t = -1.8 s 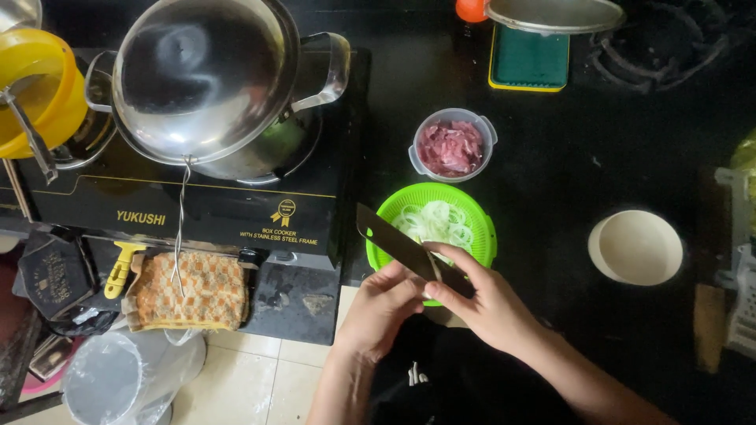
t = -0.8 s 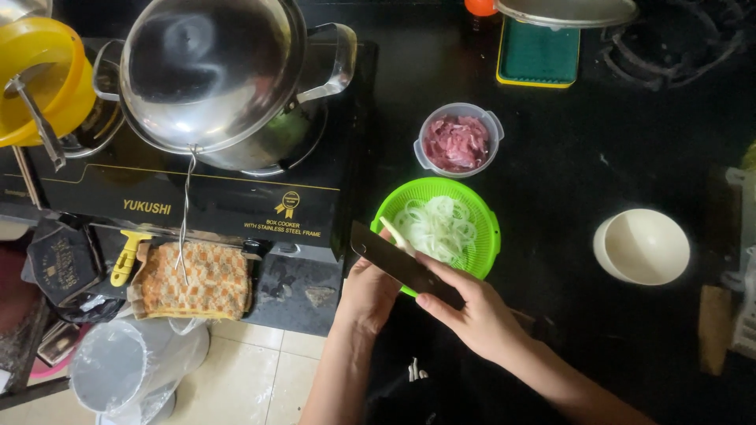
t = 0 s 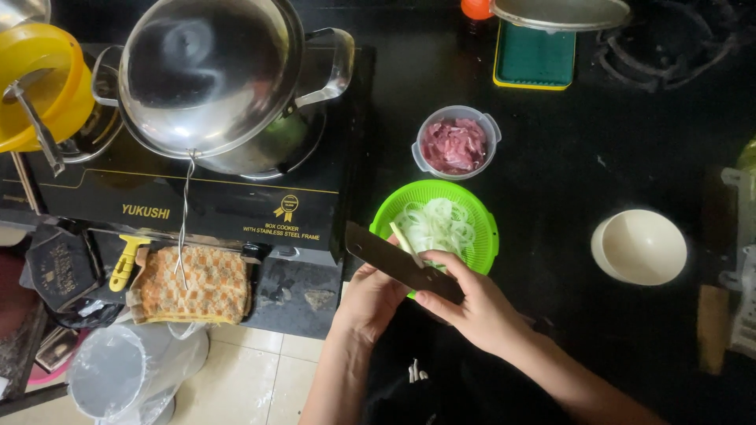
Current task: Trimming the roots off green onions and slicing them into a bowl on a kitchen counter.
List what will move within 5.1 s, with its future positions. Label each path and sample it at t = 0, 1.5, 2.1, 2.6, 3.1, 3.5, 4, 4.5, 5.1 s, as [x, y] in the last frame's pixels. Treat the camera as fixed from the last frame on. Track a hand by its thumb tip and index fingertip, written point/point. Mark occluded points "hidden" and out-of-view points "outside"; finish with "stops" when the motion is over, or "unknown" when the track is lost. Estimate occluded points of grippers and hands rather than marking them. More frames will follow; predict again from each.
dark-bladed kitchen knife: [404, 267] [408, 269] [409, 258] [410, 261] [406, 263] [410, 266] [409, 264] [421, 242] [408, 264]
pale green onion stalk: [405, 243] [403, 239] [405, 237] [400, 234] [402, 236] [405, 241] [407, 243] [436, 283] [398, 233]
left hand: [402, 260]/[410, 236] [406, 245]/[400, 225] [411, 250]/[405, 233] [400, 245]/[402, 226] [408, 250]/[401, 224] [398, 251]/[402, 231] [401, 254]/[408, 236] [439, 286]/[432, 258] [409, 245]/[407, 224]
right hand: [419, 297]/[420, 263] [422, 298]/[419, 256] [417, 281]/[419, 238] [425, 291]/[421, 253] [420, 293]/[417, 252] [423, 295]/[424, 255] [425, 294]/[423, 255] [432, 258]/[428, 233] [424, 293]/[420, 250]

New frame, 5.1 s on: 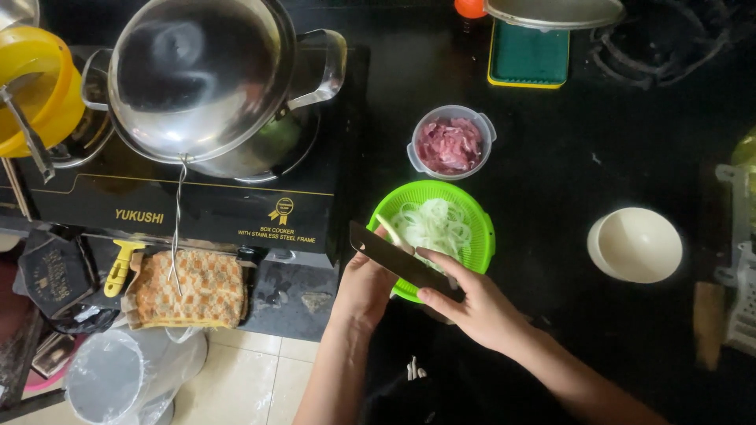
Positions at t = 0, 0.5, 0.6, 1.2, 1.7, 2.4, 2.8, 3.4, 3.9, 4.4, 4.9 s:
pale green onion stalk: [395, 234] [394, 235] [397, 236] [393, 236] [403, 241] [394, 235] [396, 233] [398, 236] [399, 239] [411, 243] [399, 236]
left hand: [406, 246]/[404, 225] [401, 247]/[399, 225] [401, 250]/[399, 233] [400, 247]/[391, 226] [409, 249]/[406, 236] [406, 248]/[402, 230] [407, 247]/[397, 222] [403, 248]/[396, 219] [403, 249]/[393, 223] [425, 270]/[418, 239] [410, 252]/[394, 225]
right hand: [422, 295]/[416, 251] [419, 293]/[413, 253] [420, 291]/[413, 253] [412, 290]/[410, 250] [414, 290]/[416, 246] [415, 283]/[414, 245] [423, 282]/[421, 243] [421, 296]/[417, 254] [419, 289]/[420, 244] [419, 275]/[419, 236] [416, 283]/[417, 237]

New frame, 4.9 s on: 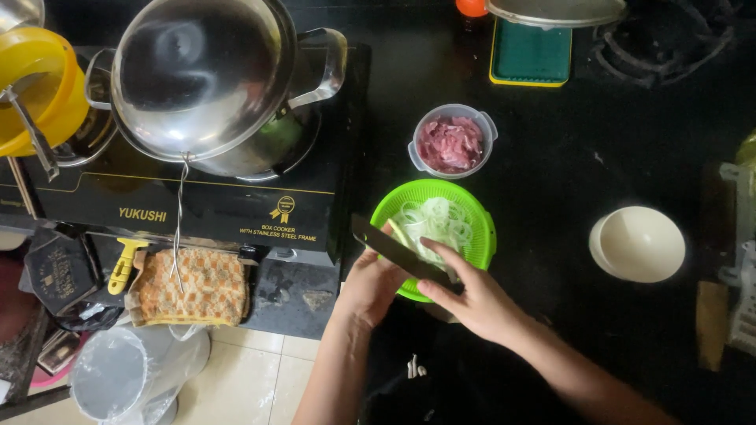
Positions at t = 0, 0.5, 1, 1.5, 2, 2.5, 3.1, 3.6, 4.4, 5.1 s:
pale green onion stalk: [399, 234] [402, 234] [402, 234] [403, 235] [400, 237] [409, 242] [421, 260] [400, 239] [406, 241] [417, 251]
left hand: [411, 250]/[395, 223] [403, 248]/[394, 218] [404, 247]/[395, 217] [402, 250]/[400, 217] [403, 250]/[396, 221] [414, 270]/[413, 242] [424, 278]/[417, 249] [401, 250]/[399, 222] [402, 253]/[402, 226] [414, 267]/[417, 246]
right hand: [416, 281]/[417, 235] [422, 291]/[418, 248] [422, 292]/[417, 249] [419, 292]/[413, 254] [417, 290]/[421, 254] [415, 279]/[418, 247] [418, 271]/[421, 240] [419, 297]/[412, 257] [418, 292]/[418, 260] [419, 278]/[419, 249]

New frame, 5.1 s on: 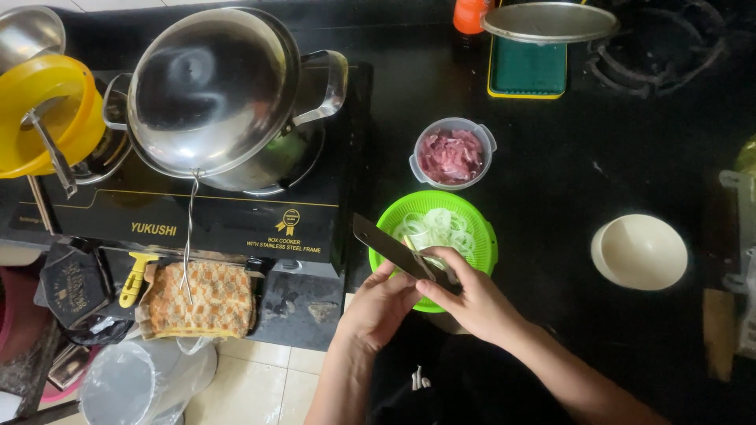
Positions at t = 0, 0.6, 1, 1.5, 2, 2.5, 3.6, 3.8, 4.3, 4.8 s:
dark-bladed kitchen knife: [406, 259] [418, 245] [403, 274] [403, 275] [405, 269] [402, 274] [401, 270] [403, 271] [405, 260] [411, 241]
pale green onion stalk: [419, 260] [435, 282] [399, 246] [400, 245] [404, 248] [402, 246] [405, 251] [401, 249] [419, 264] [424, 277]
left hand: [416, 275]/[419, 255] [430, 290]/[425, 257] [409, 255]/[400, 229] [404, 253]/[406, 229] [401, 254]/[402, 232] [408, 255]/[411, 229] [408, 265]/[403, 239] [404, 260]/[402, 234] [423, 287]/[426, 266] [428, 290]/[415, 265]
right hand: [421, 286]/[421, 258] [430, 263]/[426, 234] [419, 300]/[415, 258] [419, 300]/[412, 257] [421, 293]/[413, 255] [417, 299]/[410, 257] [414, 295]/[417, 259] [418, 294]/[418, 255] [423, 286]/[420, 257] [424, 260]/[432, 230]

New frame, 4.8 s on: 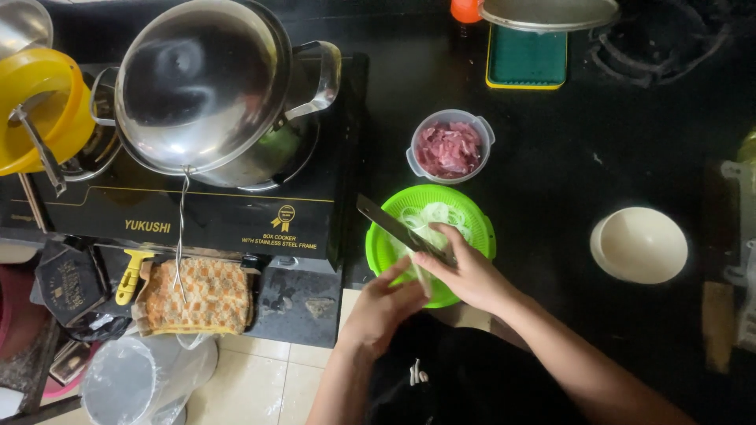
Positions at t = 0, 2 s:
dark-bladed kitchen knife: [408, 236] [516, 229]
left hand: [423, 287]/[411, 261] [455, 218]/[469, 208]
right hand: [419, 258]/[428, 226] outside

